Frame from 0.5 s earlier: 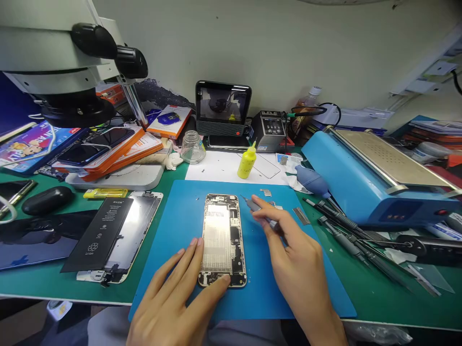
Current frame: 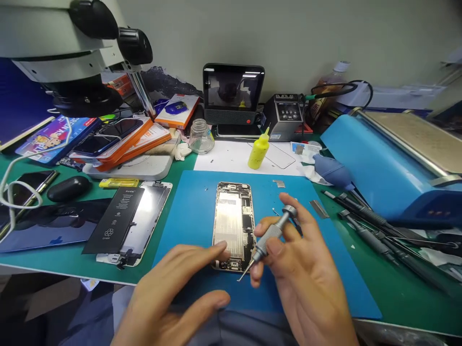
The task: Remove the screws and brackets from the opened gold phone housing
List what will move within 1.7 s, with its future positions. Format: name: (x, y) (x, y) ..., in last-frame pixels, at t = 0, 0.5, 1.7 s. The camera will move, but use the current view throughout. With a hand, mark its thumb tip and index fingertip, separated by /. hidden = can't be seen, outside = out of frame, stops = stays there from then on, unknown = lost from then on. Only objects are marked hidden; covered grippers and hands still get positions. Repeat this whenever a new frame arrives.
left hand: (220, 286)/(226, 248) (225, 271)/(241, 262) (210, 277)/(229, 261)
right hand: (277, 222)/(282, 195) (265, 227)/(277, 197) unknown

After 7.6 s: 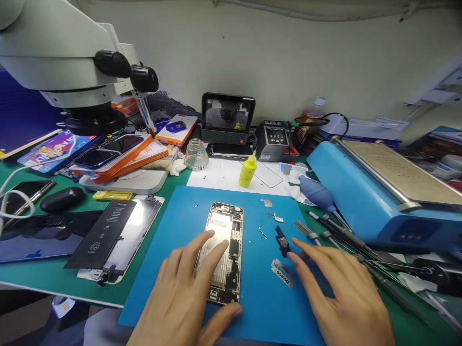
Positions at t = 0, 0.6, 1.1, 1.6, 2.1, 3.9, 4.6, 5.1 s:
black phone speaker module: (282, 241) (284, 242) (285, 243) (283, 241) (284, 243) (287, 248) (291, 251) (305, 267)
left hand: (217, 286)/(222, 242) (225, 291)/(230, 243) (219, 288)/(237, 268) (213, 289)/(231, 283) (195, 269)/(213, 267) (216, 276)/(236, 264) (215, 271)/(237, 265) (215, 270)/(237, 266)
right hand: (298, 259)/(292, 241) (296, 244)/(290, 241) (294, 246)/(289, 239) (295, 246)/(287, 244) (293, 252)/(286, 252) (298, 249)/(293, 246) (301, 256)/(302, 252) (312, 275)/(309, 286)

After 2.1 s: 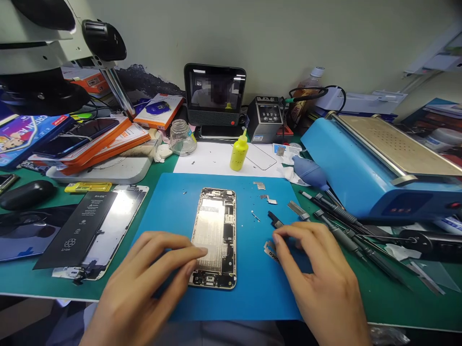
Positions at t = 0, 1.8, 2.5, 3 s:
black phone speaker module: (277, 224) (280, 228) (285, 231) (298, 246)
left hand: (182, 257)/(202, 254) (207, 262)/(228, 248) (205, 258)/(228, 250) (205, 257)/(228, 250)
right hand: (287, 233)/(279, 233) (292, 229)/(286, 226) (295, 235)/(296, 231) (306, 255)/(303, 265)

